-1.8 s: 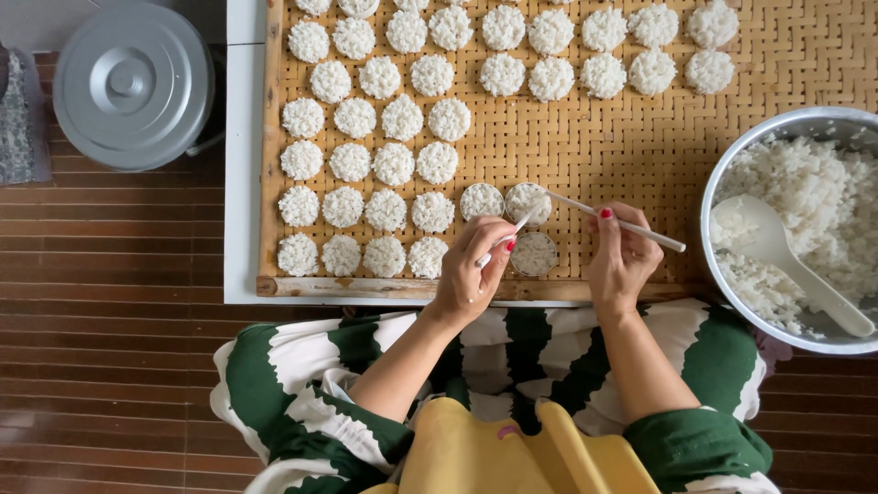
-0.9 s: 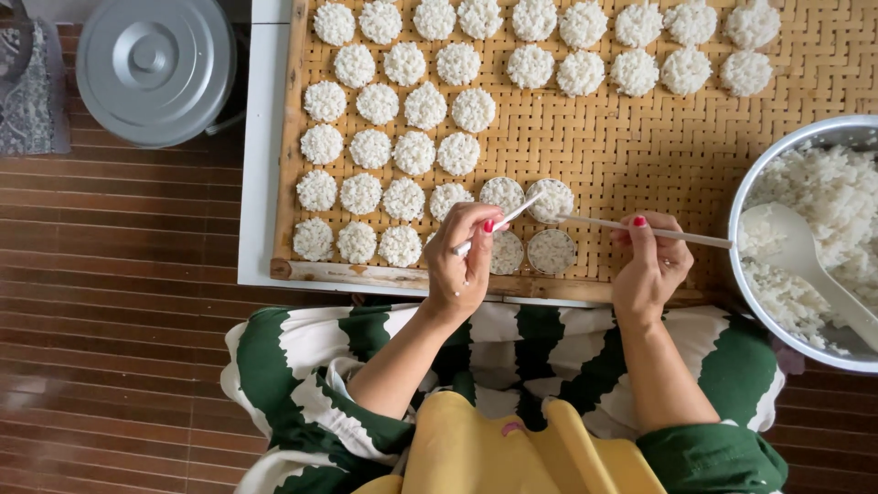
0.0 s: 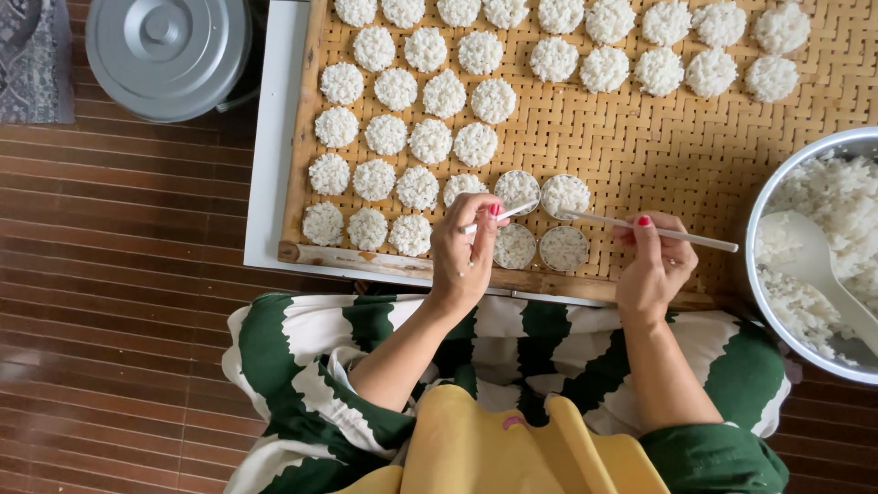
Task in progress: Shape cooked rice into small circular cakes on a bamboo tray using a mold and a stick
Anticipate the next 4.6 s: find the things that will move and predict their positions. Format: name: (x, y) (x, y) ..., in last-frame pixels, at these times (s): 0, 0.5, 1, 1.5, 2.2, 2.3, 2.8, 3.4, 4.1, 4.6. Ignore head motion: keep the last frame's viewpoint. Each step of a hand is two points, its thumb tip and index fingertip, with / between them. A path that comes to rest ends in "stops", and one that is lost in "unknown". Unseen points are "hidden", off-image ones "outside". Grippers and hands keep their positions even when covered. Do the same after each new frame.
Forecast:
white chopstick: (648, 229) (637, 224) (631, 218) (635, 214) (645, 221) (658, 223) (665, 222) (672, 228) (661, 229) (649, 225)
left hand: (495, 208)/(502, 201) (497, 210)/(505, 203) (499, 211)/(506, 202) (510, 216)/(519, 210) stops
right hand: (650, 215)/(634, 221) (636, 209)/(622, 215) (629, 205)/(615, 210) (636, 199)/(620, 204) (643, 209)/(629, 215) (660, 209)/(640, 213) (664, 208)/(648, 214) (674, 215)/(659, 221) (667, 218)/(649, 224) (653, 212)/(634, 219)

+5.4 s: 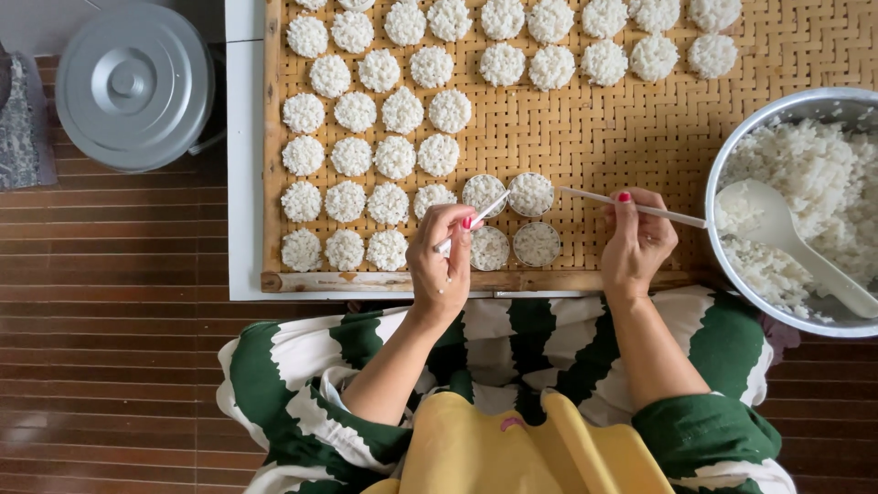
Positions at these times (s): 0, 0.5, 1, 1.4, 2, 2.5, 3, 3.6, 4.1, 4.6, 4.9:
white chopstick: (475, 220) (474, 220) (475, 218) (473, 219) (468, 217) (462, 214) (443, 210) (379, 242) (386, 245) (391, 251) (406, 256)
white chopstick: (631, 206) (621, 204) (622, 201) (614, 199) (591, 199) (595, 214) (590, 206) (532, 241) (543, 239) (589, 244) (602, 269)
left hand: (465, 220)/(474, 209) (465, 219)/(475, 208) (466, 220)/(475, 206) (463, 220)/(472, 206) (460, 216)/(469, 206) (453, 212)/(461, 202) (425, 206)/(439, 195) (353, 240)/(371, 228) (366, 241)/(380, 231) (367, 248)/(384, 238) (364, 247)/(388, 237)
right hand: (629, 192)/(612, 199) (618, 191)/(602, 198) (620, 186)/(602, 192) (608, 184)/(593, 188) (585, 188)/(572, 191) (586, 201)/(574, 209) (584, 195)/(571, 201) (521, 235)/(511, 240) (533, 228)/(522, 233) (587, 231)/(572, 235) (596, 257)/(581, 262)

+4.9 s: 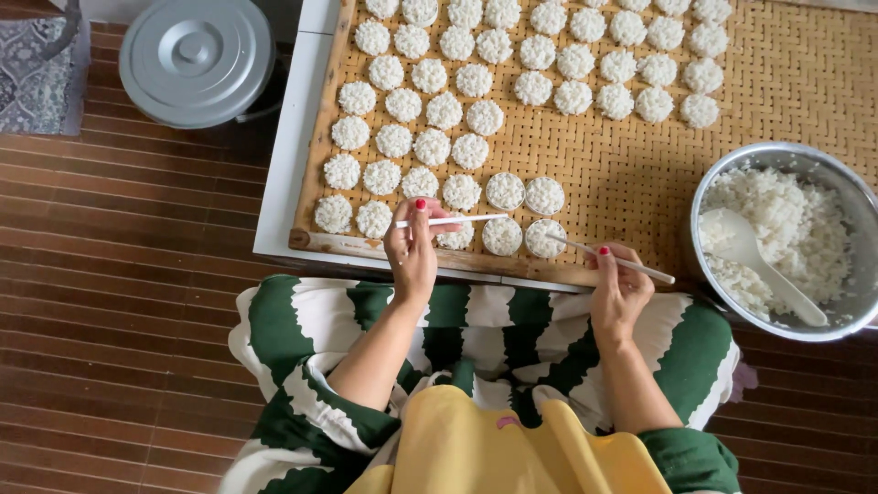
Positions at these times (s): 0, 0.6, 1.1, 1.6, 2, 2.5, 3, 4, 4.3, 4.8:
white chopstick: (451, 220) (502, 309) (428, 176) (449, 183) (450, 183) (417, 163) stops
white chopstick: (609, 257) (526, 315) (432, 147) (446, 152) (450, 152) (417, 133) (410, 127) (417, 133) stops
white ring mold: (502, 236) (502, 236) (511, 212) (503, 216) (505, 215) (530, 141) (519, 127) stops
white ring mold: (545, 239) (545, 239) (545, 239) (545, 239) (545, 239) (545, 239) (545, 239) (556, 218) (557, 218) (577, 186)
left hand: (419, 205)/(437, 203) (489, 236)/(503, 250) (366, 128)/(387, 139) (384, 130)/(406, 140) (385, 127)/(408, 140) (346, 117)/(370, 125) (338, 110)/(362, 119) (346, 117)/(374, 126) stops
right hand: (605, 245)/(592, 250) (505, 293)/(498, 286) (499, 236)/(521, 191) (487, 231)/(515, 192) (485, 233)/(515, 190) (502, 148)/(546, 117) (509, 140)/(532, 114) (552, 236)/(577, 189) (546, 227)/(577, 187) (559, 193)/(598, 156)

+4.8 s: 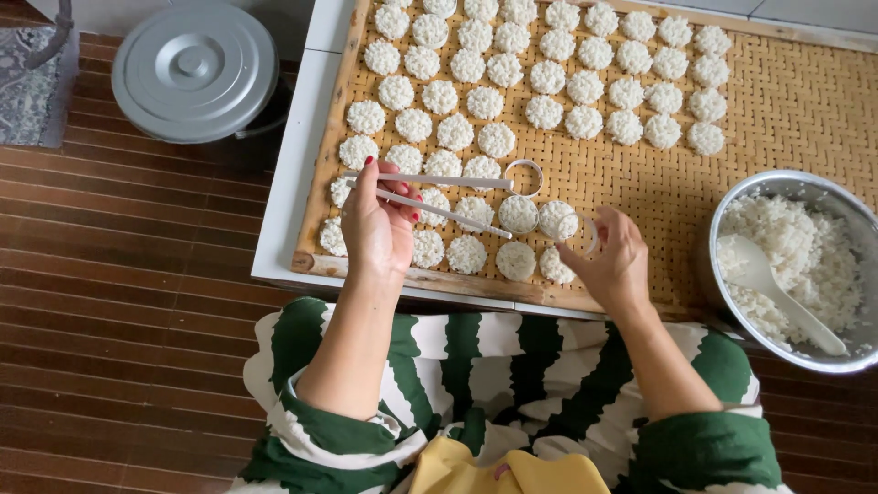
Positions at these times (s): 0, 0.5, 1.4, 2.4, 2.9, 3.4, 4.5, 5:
white chopstick: (434, 210) (432, 206) (479, 262) (664, 301) (660, 312) (656, 311) (651, 313) (643, 306)
white chopstick: (434, 180) (434, 177) (481, 252) (660, 290) (655, 299) (653, 300) (649, 301) (644, 297)
white ring mold: (579, 236) (559, 184) (551, 187) stops
white plastic rice paddle: (771, 288) (771, 288) (753, 267) (784, 249) (750, 278) (739, 279) (733, 290) (744, 288)
left hand: (363, 160)/(389, 171) (364, 153)/(389, 166) (434, 181)/(446, 207) (692, 248)/(682, 251) (686, 262)/(683, 267) (687, 266)/(681, 268) (680, 268)/(675, 269) (677, 266)/(670, 268)
right hand: (563, 243)/(599, 209) (546, 192)/(571, 173) (762, 276)/(781, 266) (810, 275)/(805, 252) (768, 294)/(763, 282) (765, 298)/(761, 278) (756, 312)/(755, 293) (768, 308)/(764, 290)

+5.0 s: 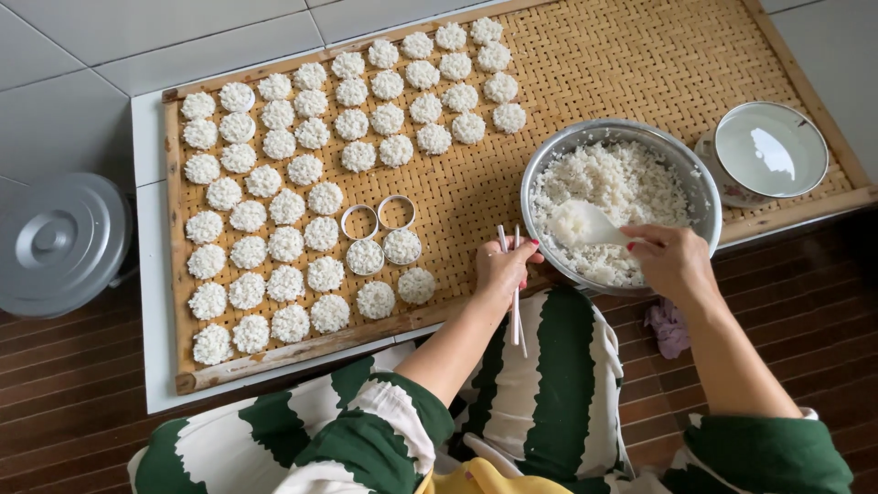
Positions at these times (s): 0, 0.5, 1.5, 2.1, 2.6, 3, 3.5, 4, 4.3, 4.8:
white chopstick: (519, 295) (518, 299) (266, 294) hidden hidden hidden hidden (318, 293) (476, 314) (503, 290)
white chopstick: (516, 285) (516, 290) (257, 247) (282, 231) (279, 242) (283, 239) (282, 241) (333, 250) (471, 298) (503, 280)
white plastic rice paddle: (613, 233) (611, 248) (400, 211) (380, 221) (379, 215) (376, 220) (371, 216) (467, 189) (607, 217) (603, 210)
left hand: (531, 245)/(530, 247) (531, 249)/(533, 254) (208, 240)/(238, 239) (268, 231)/(286, 230) (266, 240)/(284, 239) (269, 240)/(287, 239) (272, 239)/(288, 239) (283, 233)/(315, 243) (475, 235)/(477, 258) (526, 237)/(520, 234)
right hand: (631, 249)/(622, 231) (635, 265)/(623, 249) (423, 216)/(406, 206) (401, 224)/(385, 219) (402, 217)/(384, 210) (396, 226)/(381, 218) (393, 222)/(378, 212) (492, 212)/(482, 188) (625, 219)/(614, 211) (633, 226)/(612, 210)

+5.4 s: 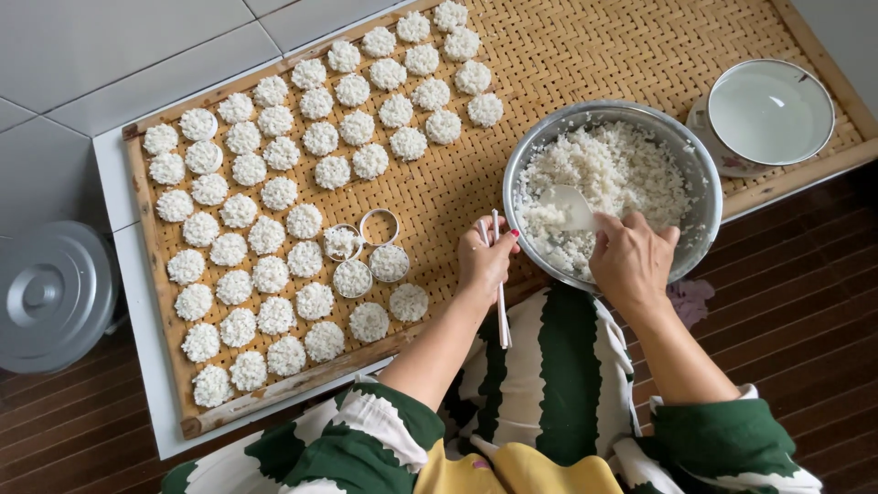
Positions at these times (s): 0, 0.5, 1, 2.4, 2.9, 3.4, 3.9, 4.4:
white chopstick: (499, 280) (500, 278) (496, 282) (314, 253) (333, 251) (323, 245) (323, 248) (301, 252)
white plastic rice paddle: (593, 220) (582, 232) (599, 232) (400, 229) (398, 227) (397, 221) (409, 212) (568, 232)
left hand: (513, 232)/(507, 226) (513, 235)/(502, 216) (502, 232)/(507, 242) (308, 252)/(314, 248) (332, 248)/(338, 245) (320, 242)/(324, 238) (322, 243)/(326, 242) (295, 248)/(302, 244)
right hand: (605, 235)/(600, 224) (609, 246)/(589, 229) (633, 247)/(619, 228) (421, 234)/(403, 223) (421, 232)/(400, 222) (423, 228)/(399, 216) (432, 220)/(415, 206) (580, 238)/(578, 228)

